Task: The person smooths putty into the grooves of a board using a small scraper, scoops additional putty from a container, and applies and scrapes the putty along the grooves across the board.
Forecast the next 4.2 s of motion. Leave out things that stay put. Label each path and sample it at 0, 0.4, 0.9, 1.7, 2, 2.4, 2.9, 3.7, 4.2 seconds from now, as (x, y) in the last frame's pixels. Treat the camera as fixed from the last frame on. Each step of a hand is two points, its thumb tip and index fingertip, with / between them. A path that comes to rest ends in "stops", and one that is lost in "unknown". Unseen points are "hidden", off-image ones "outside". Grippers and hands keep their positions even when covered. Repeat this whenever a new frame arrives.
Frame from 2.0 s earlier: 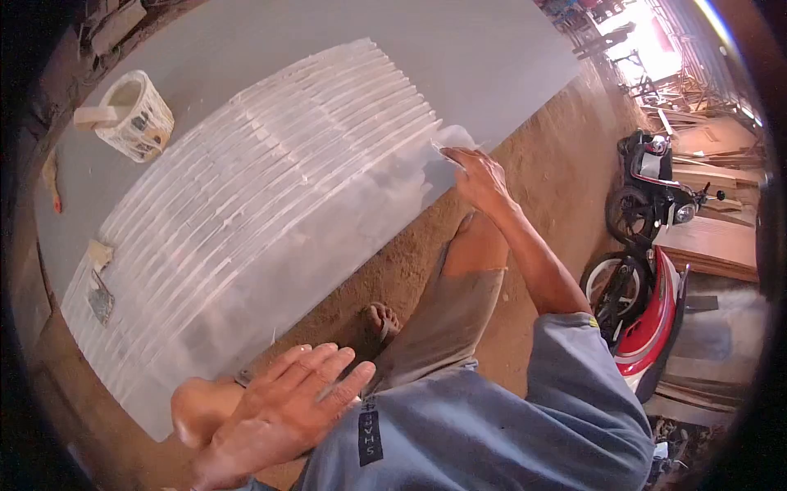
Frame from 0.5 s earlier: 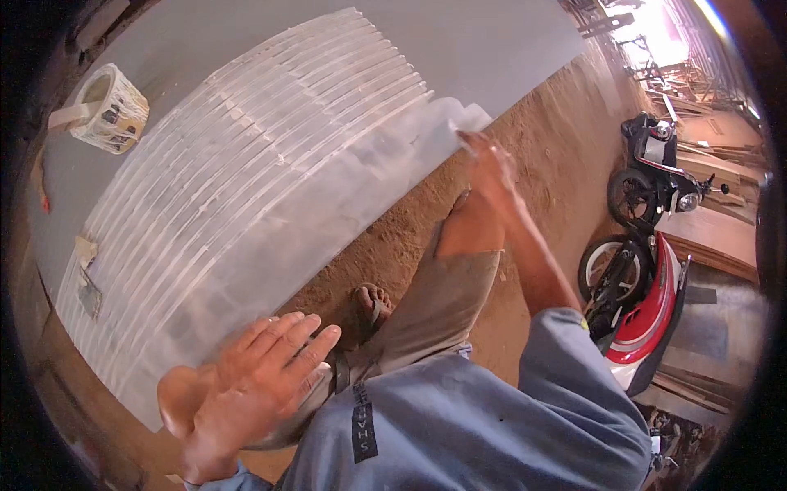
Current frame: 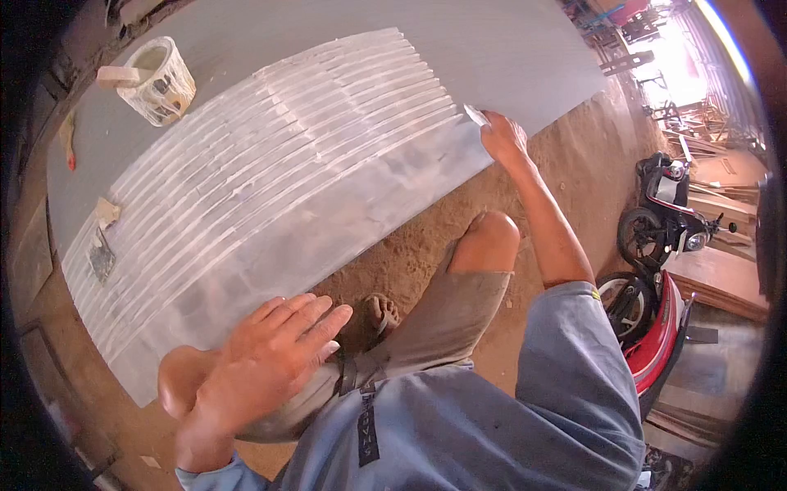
wide putty-covered metal scraper: (476, 118) (423, 166) (447, 148) (402, 181) (407, 162) (445, 149) (463, 133) (387, 85) (394, 72)
right hand: (485, 124)/(481, 112) (443, 188)/(431, 168) (469, 164)/(449, 139) (428, 196)/(407, 177) (441, 171)/(407, 154) (471, 153)/(439, 136) (492, 139)/(465, 123) (415, 92)/(390, 73) (410, 76)/(384, 70)

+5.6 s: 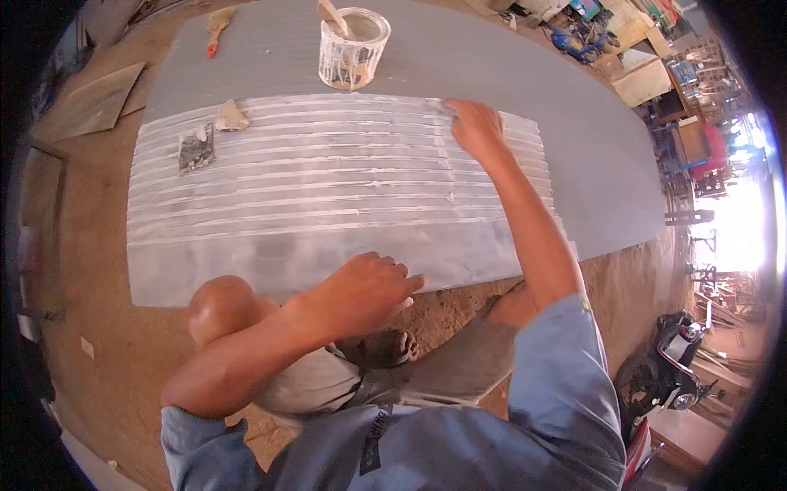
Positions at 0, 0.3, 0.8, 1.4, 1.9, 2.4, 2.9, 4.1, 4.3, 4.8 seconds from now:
wide putty-covered metal scraper: (443, 109) (430, 104) (447, 170) (483, 234) (401, 110) (187, 71) (214, 59) (173, 75) (182, 76) (157, 96)
small beige scraper: (231, 117) (231, 117) (231, 117) (231, 117) (231, 117) (231, 117) (229, 113) (393, 98) (414, 77) (386, 59)
left hand: (406, 304)/(418, 280) (402, 311)/(415, 289) (401, 310)/(416, 289) (409, 321)/(416, 304) (388, 169)/(403, 155) (185, 115)/(205, 96) (208, 118)/(226, 100) (164, 126)/(178, 105) (165, 130)/(183, 107) (136, 172)/(149, 127)
right hand: (463, 119)/(447, 105) (455, 115)/(439, 105) (469, 183)/(449, 162) (490, 254)/(486, 227) (434, 126)/(421, 104) (278, 156)/(277, 128) (207, 162)/(199, 144) (380, 103)/(383, 102) (404, 75)/(400, 75) (373, 59)/(371, 61)

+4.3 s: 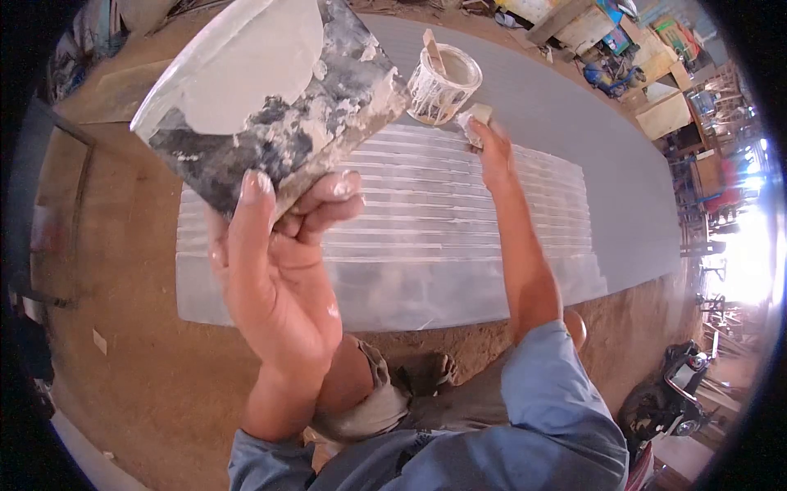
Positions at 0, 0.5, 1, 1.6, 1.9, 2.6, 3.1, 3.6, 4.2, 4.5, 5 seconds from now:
wide putty-covered metal scraper: (268, 104) (224, 127) (261, 121) (274, 112) (290, 114) (312, 116) (368, 106) (376, 169) (330, 162) (375, 151) (351, 146)
small beige scraper: (476, 119) (449, 96) (437, 126) (448, 129) (463, 120) (534, 138) (579, 138) (454, 96) (409, 93) (482, 104) (537, 125)
left hand: (243, 186)/(264, 150) (195, 239)/(212, 174) (229, 230)/(254, 171) (244, 220)/(264, 172) (266, 208)/(277, 173) (295, 205)/(296, 168) (369, 197)/(356, 166) (374, 242)/(371, 212) (306, 243)/(320, 212) (371, 243)/(354, 209) (333, 238)/(329, 203)
right hand: (474, 120)/(468, 118) (446, 100)/(440, 99) (432, 140)/(444, 139) (453, 137)/(461, 134) (465, 130)/(473, 127) (536, 149)/(542, 145) (578, 146)/(585, 142) (462, 112)/(463, 110) (413, 111)/(420, 102) (490, 123)/(497, 119) (541, 146)/(547, 142)

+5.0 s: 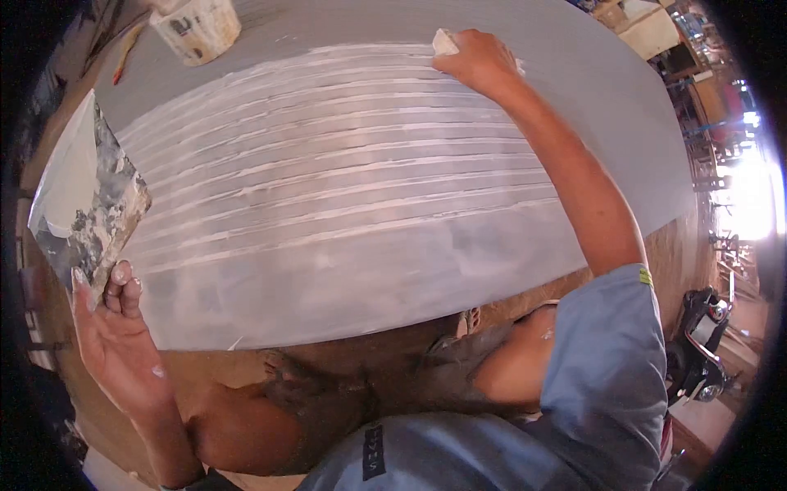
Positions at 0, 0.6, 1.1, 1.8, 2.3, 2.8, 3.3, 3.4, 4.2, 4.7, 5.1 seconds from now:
wide putty-covered metal scraper: (89, 199) (102, 200) (108, 207) (95, 197) (87, 193) (78, 216) hidden (30, 186) hidden (34, 178) (36, 175)
small beige scraper: (444, 44) (522, 56) (263, 44) (418, 29) (552, 55) (241, 85) (171, 122) (175, 129) (261, 90) (444, 58) (541, 70)
left hand: (83, 299)/(89, 262) (79, 295)/(90, 256) (84, 299)/(100, 264) (85, 303)/(94, 258) (80, 298)/(90, 255) (78, 263)/(90, 235) unknown
right hand: (439, 66)/(455, 60) (513, 67)/(532, 65) (261, 61)/(282, 52) (410, 45)/(421, 39) (540, 60)/(551, 57) (234, 110)/(260, 97) (165, 141)/(186, 130) (171, 145)/(188, 134) (256, 116)/(274, 99) (434, 79)/(449, 63) (533, 84)/(541, 65)

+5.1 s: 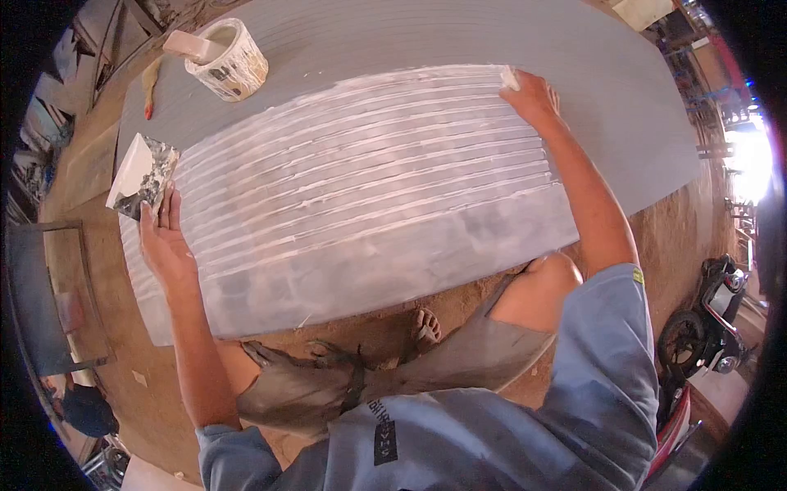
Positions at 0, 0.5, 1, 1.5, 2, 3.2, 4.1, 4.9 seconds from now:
small beige scraper: (508, 79) (464, 96) (243, 158) (399, 109) (520, 95) (324, 142) (566, 114) (309, 163)
right hand: (501, 91)/(509, 74) (451, 107)/(461, 102) (240, 172)/(252, 159) (395, 125)/(405, 110) (508, 106)/(520, 88) (320, 158)/(329, 141) (554, 117)/(564, 108) (306, 178)/(317, 163)

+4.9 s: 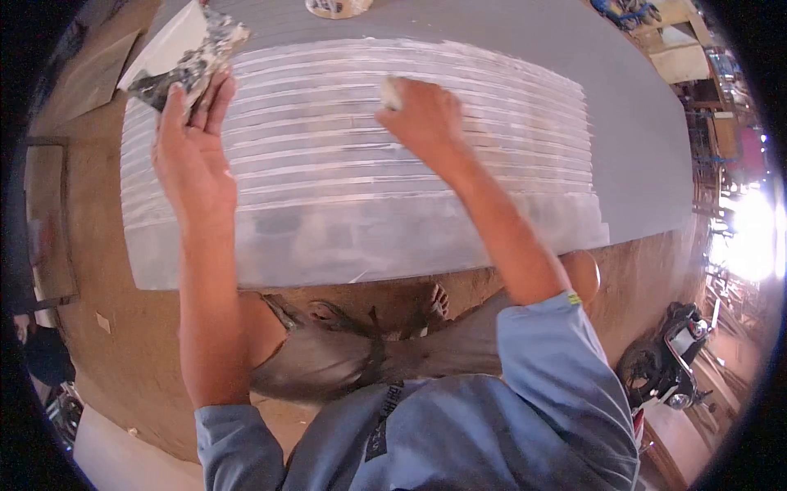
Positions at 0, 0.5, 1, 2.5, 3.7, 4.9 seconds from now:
wide putty-covered metal scraper: (184, 58) (201, 47) (190, 51) (168, 59) (165, 75) (179, 73)
small beige scraper: (390, 95) (553, 117) (610, 137) (610, 149) (465, 134) (336, 153)
left hand: (179, 90)/(195, 73) (191, 86)/(207, 73) (184, 87)/(194, 74) (167, 94)/(177, 75) (167, 98)/(178, 84) (181, 101)/(194, 83)
right hand: (383, 110)/(397, 98) (544, 127)/(551, 119) (601, 140)/(610, 135) (601, 152)/(611, 145) (456, 148)/(465, 136) (329, 162)/(347, 157)

